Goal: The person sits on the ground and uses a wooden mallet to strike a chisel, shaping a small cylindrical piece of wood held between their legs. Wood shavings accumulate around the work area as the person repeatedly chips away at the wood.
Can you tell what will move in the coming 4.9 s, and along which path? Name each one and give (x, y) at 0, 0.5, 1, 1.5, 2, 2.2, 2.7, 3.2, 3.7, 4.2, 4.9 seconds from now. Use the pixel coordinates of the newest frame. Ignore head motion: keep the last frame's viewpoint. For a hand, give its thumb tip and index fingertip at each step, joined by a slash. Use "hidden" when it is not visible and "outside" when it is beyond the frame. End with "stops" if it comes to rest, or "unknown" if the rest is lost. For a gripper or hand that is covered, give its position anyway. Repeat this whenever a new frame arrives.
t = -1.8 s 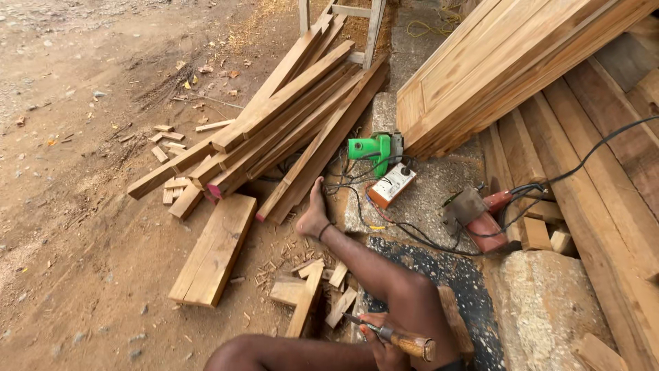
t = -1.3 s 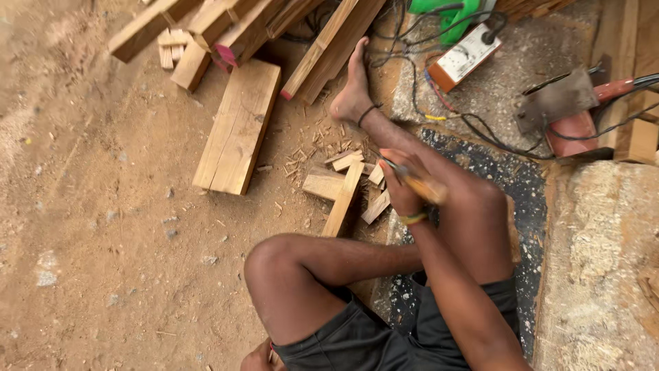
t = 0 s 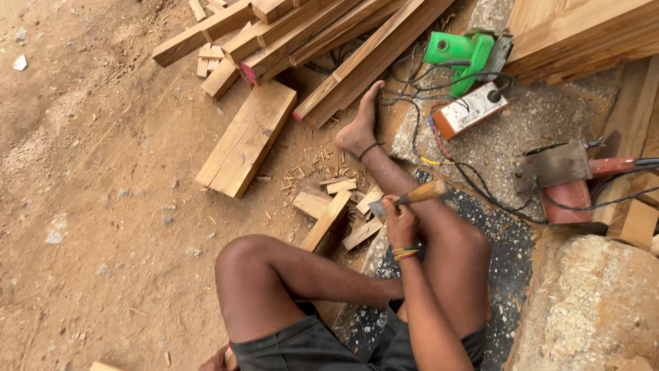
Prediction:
wood-handled chisel: (409, 197) (394, 205) (375, 207) (350, 186) (348, 170) (351, 181) (367, 192) (344, 186) (335, 185) (343, 185) (354, 200)
wooden mallet: (486, 292) (486, 292) (486, 292) (486, 292) (486, 292) (486, 292) (487, 294) (496, 307) (519, 296) (474, 304) (483, 304)
left hand: (246, 344)/(237, 330) (220, 321)/(209, 309) (394, 220)/(392, 203) (368, 188)/(363, 186) (368, 169)/(360, 169) (368, 178)/(360, 181) (384, 202)/(373, 193) (360, 198)/(351, 191) (354, 191)/(345, 189) (356, 197)/(349, 192) (370, 209)/(360, 202)
right hand: (385, 200)/(386, 200) (375, 203)/(376, 199) (361, 208)/(368, 198) (524, 306)/(527, 299) (495, 325)/(502, 324) (491, 343)/(496, 320) (495, 321)/(481, 333) (483, 324)/(492, 320) (482, 333)/(482, 324) (474, 346)/(486, 348) (472, 348)/(494, 344)

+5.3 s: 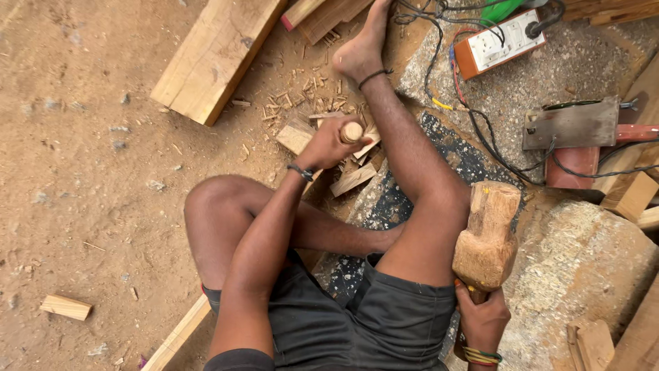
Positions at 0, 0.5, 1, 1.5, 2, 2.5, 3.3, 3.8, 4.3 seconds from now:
wood-handled chisel: (351, 133) (346, 129) (342, 130) (339, 133) (340, 134) (333, 134) (337, 132) stops
wooden mallet: (485, 253) (490, 253) (493, 250) (496, 249) (498, 249) (498, 246) (502, 241) (508, 249) (639, 258)
left hand: (371, 144)/(358, 139) (366, 140)/(355, 132) (363, 141)/(351, 136) (362, 143)/(352, 139) (363, 144)/(353, 140) (357, 145)/(348, 140) (362, 143)/(351, 139) (362, 143)/(350, 139) (356, 148)/(347, 137)
right hand: (459, 283)/(479, 282) (461, 282)/(479, 282) (462, 279)/(477, 279) (463, 279)/(475, 283) (462, 279)/(469, 286) (462, 279)/(469, 283) (382, 105)/(415, 87) (343, 49)/(383, 13) (331, 42)/outside

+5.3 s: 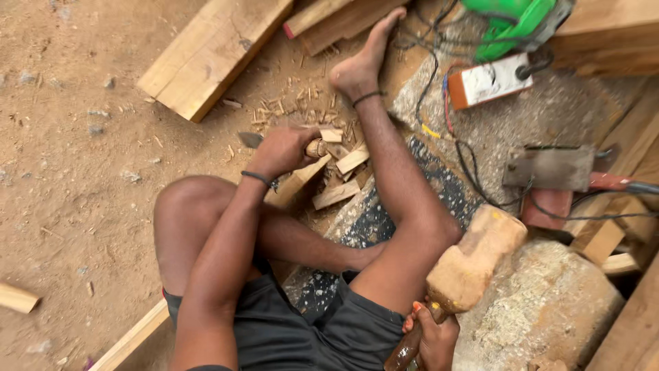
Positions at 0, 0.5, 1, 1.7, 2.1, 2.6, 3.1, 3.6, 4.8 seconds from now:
wood-handled chisel: (288, 144) (301, 132) (329, 148) (305, 144) (312, 144) (328, 147) (324, 142) (331, 143) (312, 132)
wooden mallet: (463, 273) (470, 265) (471, 262) (479, 264) (481, 260) (477, 257) (474, 259) (467, 250) (504, 227)
left hand: (318, 156)/(321, 132) (327, 141)/(318, 134) (349, 156)/(338, 149) (329, 148)/(321, 143) (336, 150)/(328, 144) (349, 153)/(340, 146) (346, 150)/(338, 144) (350, 152)/(339, 145) (330, 142)/(328, 127)
right hand: (419, 302)/(423, 298) (424, 297)/(426, 288) (420, 293)/(424, 289) (428, 298)/(430, 287) (429, 295)/(431, 286) (426, 290)/(430, 285) (422, 291)/(428, 286) (420, 284)/(426, 285) (433, 263)/(439, 262)

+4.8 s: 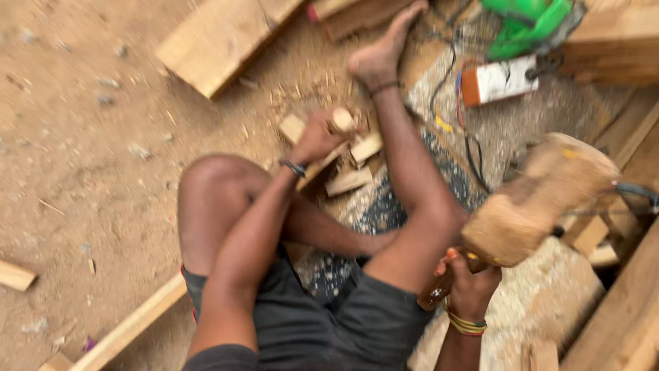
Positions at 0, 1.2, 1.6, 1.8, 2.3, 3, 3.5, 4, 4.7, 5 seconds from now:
wood-handled chisel: (342, 122) (364, 121) (360, 125) (357, 123) (325, 126) (290, 130) (278, 114) (272, 88) (285, 117) (272, 124)
wooden mallet: (520, 216) (495, 226) (601, 270) (596, 275) (403, 175) (463, 226) (463, 218) (464, 213) (446, 193) (462, 218)
left hand: (360, 132)/(358, 117) (382, 131)/(374, 124) (379, 137)/(364, 128) (376, 137)/(361, 127) (355, 140)/(359, 127) (333, 150)/(309, 141) (312, 114)/(300, 119) (296, 79)/(288, 80) (307, 130)/(291, 109) (311, 121)/(279, 118)
right hand: (453, 250)/(458, 249) (438, 254)/(444, 252) (515, 262)/(522, 264) (550, 247)/(577, 247) (404, 222)/(429, 214) (436, 269)/(435, 264) (437, 263)/(432, 257) (440, 237)/(438, 237) (428, 242)/(436, 244) (441, 262)/(447, 264)

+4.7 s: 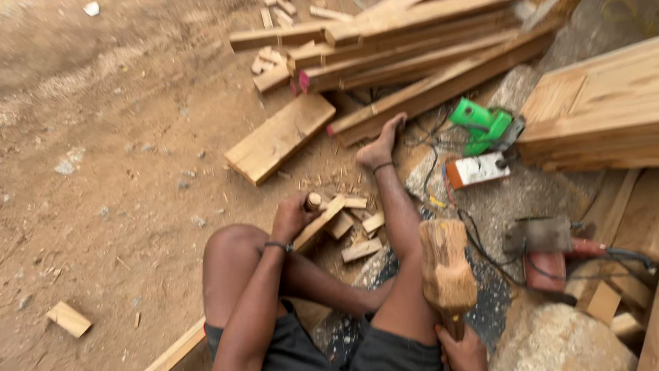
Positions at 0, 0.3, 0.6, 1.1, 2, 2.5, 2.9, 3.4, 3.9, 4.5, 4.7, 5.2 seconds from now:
wood-handled chisel: (312, 202) (302, 202) (313, 201) (327, 216) (335, 209) (329, 211) (321, 218) (321, 217) (321, 215) (334, 212) (334, 212) (341, 205)
wooden mallet: (449, 280) (464, 301) (461, 297) (466, 297) (464, 295) (463, 294) (462, 292) (467, 296) (470, 295) (475, 286) (496, 277) (579, 286)
left hand: (327, 212)/(316, 197) (329, 202)/(308, 198) (336, 198)/(318, 196) (348, 222)/(341, 210) (353, 217)/(344, 213) (349, 221)/(340, 217) (340, 227)/(330, 222) (341, 228)/(333, 223) (342, 225)/(335, 219) (352, 221)/(342, 215) (352, 219)/(343, 216) (358, 215)/(350, 210)
right hand: (437, 330)/(446, 335) (449, 347)/(457, 353) (444, 344)/(451, 353) (446, 344)/(453, 350) (443, 342)/(451, 346) (442, 341)/(451, 345) (442, 336)/(450, 343) (445, 337)/(452, 344) (449, 338)/(455, 345) (451, 332)/(461, 333) (461, 317)/(478, 315) (489, 282)/(513, 281)

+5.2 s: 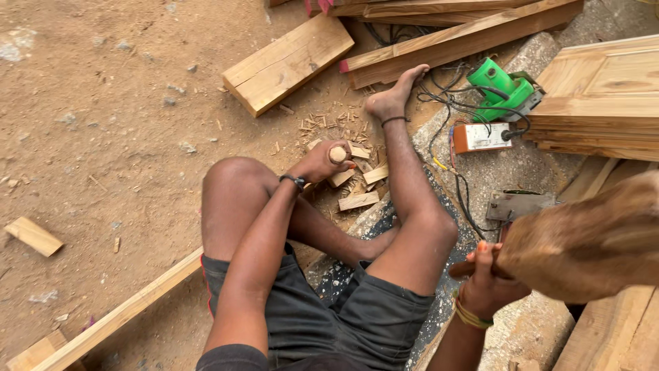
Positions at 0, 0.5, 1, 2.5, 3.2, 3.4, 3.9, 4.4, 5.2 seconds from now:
wooden mallet: (577, 250) (587, 213) (399, 166) (571, 218) (508, 161) (376, 176) (440, 183) (451, 178) (399, 171)
left hand: (354, 167)/(346, 161) (359, 166)/(350, 159) (359, 167)/(355, 160) (363, 168)/(354, 160) (358, 168)/(346, 163) (351, 169)/(350, 158) (353, 155)/(342, 153) (359, 156)/(350, 155) (358, 162)/(356, 151)
right hand: (489, 243)/(510, 242) (655, 236)/(620, 227) (403, 209)/(425, 190) (461, 190)/(473, 186) (430, 199)/(442, 195) (404, 215)/(420, 198) (435, 208)/(457, 194) (429, 208)/(451, 195) (414, 208)/(436, 198)

